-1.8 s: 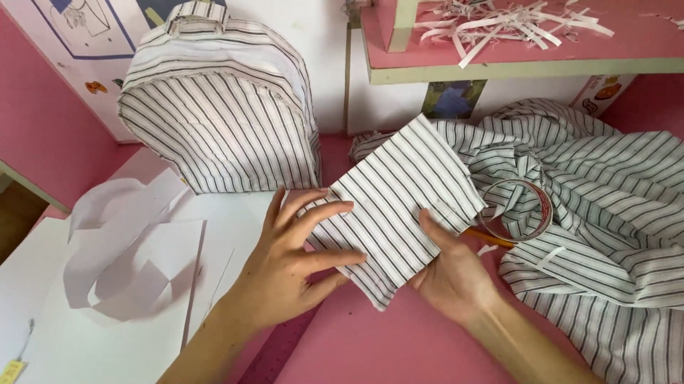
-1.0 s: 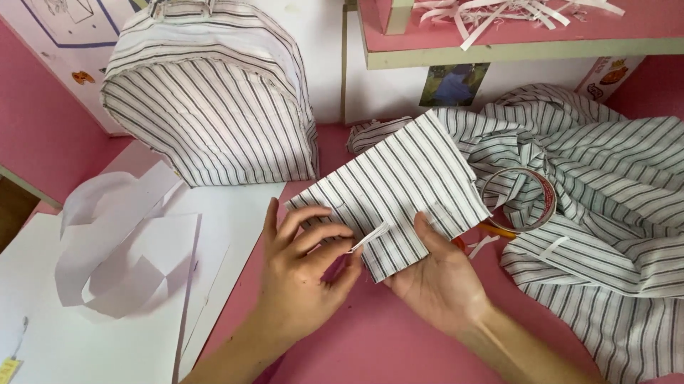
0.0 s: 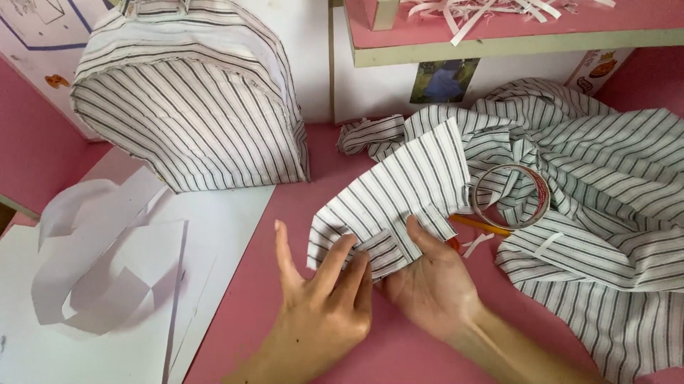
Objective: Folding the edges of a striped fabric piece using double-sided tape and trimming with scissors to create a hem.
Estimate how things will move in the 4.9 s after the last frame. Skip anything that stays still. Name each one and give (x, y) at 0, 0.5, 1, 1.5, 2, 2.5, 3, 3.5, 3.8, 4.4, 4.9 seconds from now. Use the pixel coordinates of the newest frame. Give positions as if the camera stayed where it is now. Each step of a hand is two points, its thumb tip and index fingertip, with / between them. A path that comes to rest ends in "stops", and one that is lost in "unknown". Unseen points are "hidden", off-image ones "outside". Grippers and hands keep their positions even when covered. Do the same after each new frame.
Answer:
folded striped fabric piece: (390, 203) (384, 200) (422, 196) (393, 204) (356, 244) (345, 247) (344, 220) (341, 225) (336, 225) (339, 225) (351, 233)
left hand: (354, 265)/(355, 280) (348, 270)/(356, 279) (357, 275)/(334, 227) (362, 272)/(367, 238) (370, 293)/(363, 264) (339, 260)/(333, 244) (345, 278)/(347, 272) (342, 262)/(345, 263) (361, 278)/(349, 266) (331, 250)/(334, 249) (341, 273)/(350, 269)
right hand: (408, 215)/(374, 208) (380, 262)/(386, 258) (400, 244)/(388, 207) (375, 259)/(364, 234) (385, 222)/(347, 268) (383, 250)/(377, 231) (352, 287)/(354, 263) (385, 250)/(394, 226) (371, 273)/(370, 247) (365, 268)/(360, 249) (366, 265)/(364, 253)

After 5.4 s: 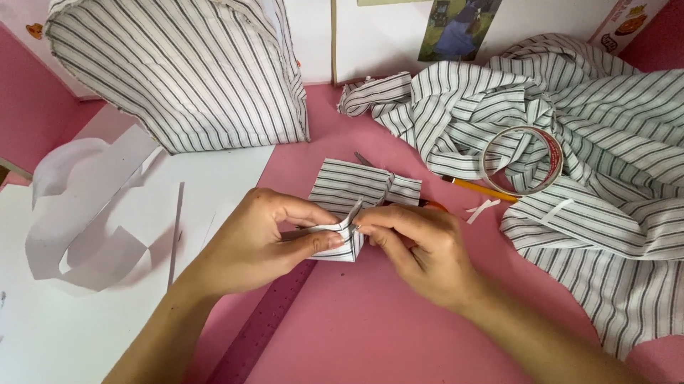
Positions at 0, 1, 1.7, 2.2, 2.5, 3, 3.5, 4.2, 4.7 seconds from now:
folded striped fabric piece: (353, 203) (345, 202) (342, 205) (346, 195) (356, 187) (367, 164) (386, 134) (389, 202) (373, 208)
left hand: (346, 243)/(354, 231) (343, 251)/(352, 252) (343, 254)/(350, 258) (343, 257)/(343, 265) (340, 252)/(338, 256) (355, 227)/(353, 226) (288, 188)/(197, 88) (343, 239)/(369, 183) (335, 208)/(382, 187)
right hand: (367, 225)/(360, 220) (362, 231)/(354, 230) (360, 236)/(353, 230) (353, 244)/(345, 237) (362, 235)/(356, 226) (362, 228)/(356, 210) (375, 220)/(374, 215) (369, 207)/(405, 147) (387, 192)/(392, 151)

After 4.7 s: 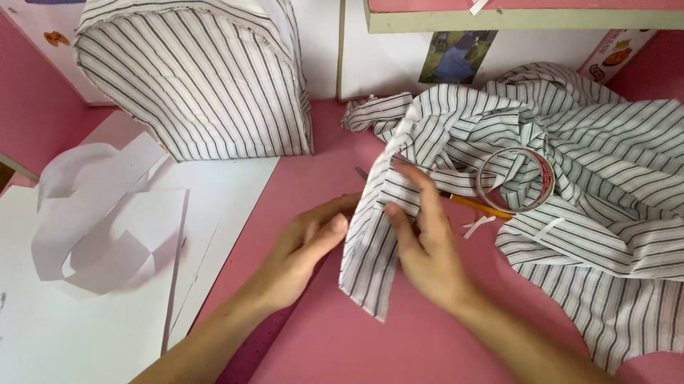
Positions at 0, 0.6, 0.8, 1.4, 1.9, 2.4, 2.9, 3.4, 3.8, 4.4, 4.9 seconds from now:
folded striped fabric piece: (379, 219) (367, 202) (357, 204) (339, 209) (351, 220) (357, 217) (359, 216) (475, 124) (496, 127) (405, 158) (413, 162)
left hand: (348, 218)/(389, 200) (365, 240)/(349, 185) (343, 226)/(342, 198) (382, 290)/(399, 254) (368, 313)/(306, 314) (359, 280)/(381, 263) (373, 275)/(365, 274) (351, 298)/(319, 301) (432, 285)/(428, 285) (445, 255)/(435, 171) (421, 245)/(419, 217)
right hand: (392, 204)/(397, 166) (384, 218)/(429, 156) (374, 230)/(403, 162) (376, 217)/(380, 193) (406, 204)/(400, 191) (409, 200)/(400, 186) (407, 200)/(398, 190) (453, 175)/(467, 193) (461, 169)/(444, 162) (422, 178)/(415, 180) (394, 203)/(390, 191)

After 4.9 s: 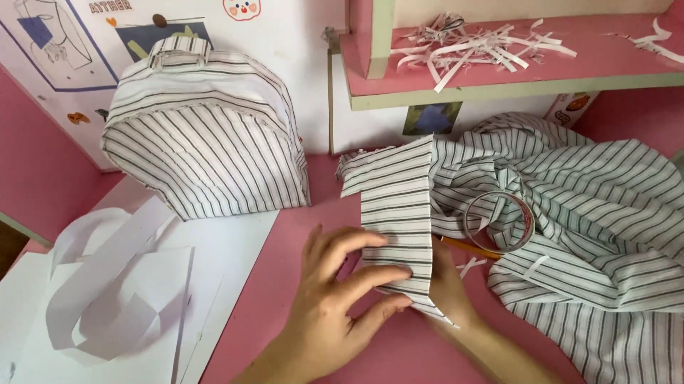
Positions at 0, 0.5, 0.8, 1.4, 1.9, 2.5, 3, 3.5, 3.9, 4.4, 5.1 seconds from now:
folded striped fabric piece: (398, 219) (420, 224) (398, 235) (438, 192) outside outside outside outside outside outside outside
white tape backing scraps: (470, 266) (470, 266) (470, 266) hidden hidden hidden (473, 311) (498, 321) (477, 304) (469, 74) (454, 41)
left hand: (408, 300)/(403, 274) (406, 301)/(393, 299) (404, 285)/(398, 277) (366, 277)/(365, 275) (440, 376)/(409, 308) (541, 345)/(521, 284) (610, 316)/(582, 276) (494, 341)/(546, 314) (479, 319)/(486, 322) (480, 100)/(502, 120) (425, 39)/(456, 33)
right hand: (385, 255)/(380, 242) (400, 260)/(403, 262) (395, 248)/(389, 243) (426, 238)/(406, 269) (499, 195)/(490, 220) (660, 190)/(636, 221) (608, 202)/(608, 230) (575, 222)/(580, 237) (574, 220)/(584, 242) (547, 237)/(543, 237) (553, 223)/(552, 224)

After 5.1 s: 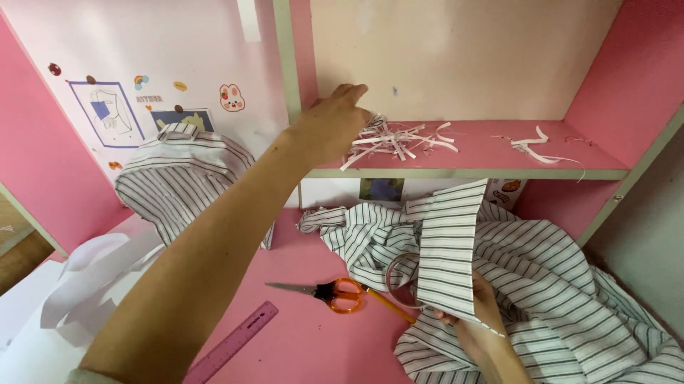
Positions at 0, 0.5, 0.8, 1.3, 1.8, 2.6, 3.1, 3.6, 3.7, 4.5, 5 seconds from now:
folded striped fabric piece: (449, 252) (431, 250) (417, 254) (196, 289) (190, 265) (146, 265) stops
orange-handled scissors: (325, 292) (325, 292) (325, 292) hidden hidden (326, 295) (345, 296) (409, 230) (420, 190) (379, 24) (369, 32)
pink plastic ruler: (232, 343) (232, 343) (232, 343) hidden hidden (123, 306) outside stops
left hand: (329, 134)/(356, 130) (373, 150)/(349, 132) (307, 207)/(349, 170) (258, 304)/(272, 294) (244, 307)/(259, 284) (209, 241)/(216, 239) (172, 148)/(179, 144) (174, 42)/(192, 24) (200, 28)/(214, 8) outside/(214, 1) outside
right hand: (439, 279)/(439, 280) (437, 283)/(439, 287) (430, 288)/(427, 286) (286, 307)/(303, 305) (287, 295)/(302, 269) (319, 287)/(310, 278) (361, 303)/(330, 266) (416, 208)/(377, 205) (399, 193)/(381, 164) outside/(320, 3) (316, 7)/(307, 14)

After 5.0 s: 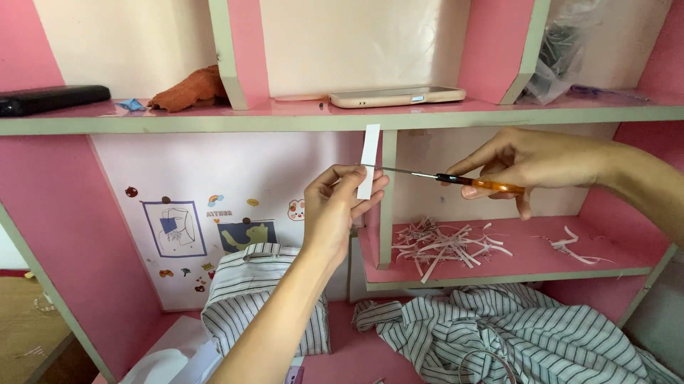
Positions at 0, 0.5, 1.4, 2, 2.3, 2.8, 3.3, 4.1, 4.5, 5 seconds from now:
orange-handled scissors: (460, 180) (459, 178) (443, 383) (488, 372) outside (398, 377) (440, 363) (437, 376) outside outside
small white piece of double-sided tape: (366, 182) (366, 182) (321, 276) (335, 314) (340, 330) (349, 355) (357, 374) outside outside outside
left hand: (363, 171)/(367, 175) (365, 169)/(367, 177) (370, 363)/(315, 281) (451, 270)/(431, 209) (463, 343)/(458, 318) outside/(348, 360) outside outside outside outside
right hand: (467, 195)/(439, 186) (464, 196)/(442, 185) outside outside outside outside/(392, 376) (427, 366)/(425, 363) (419, 383)/(426, 371) outside outside

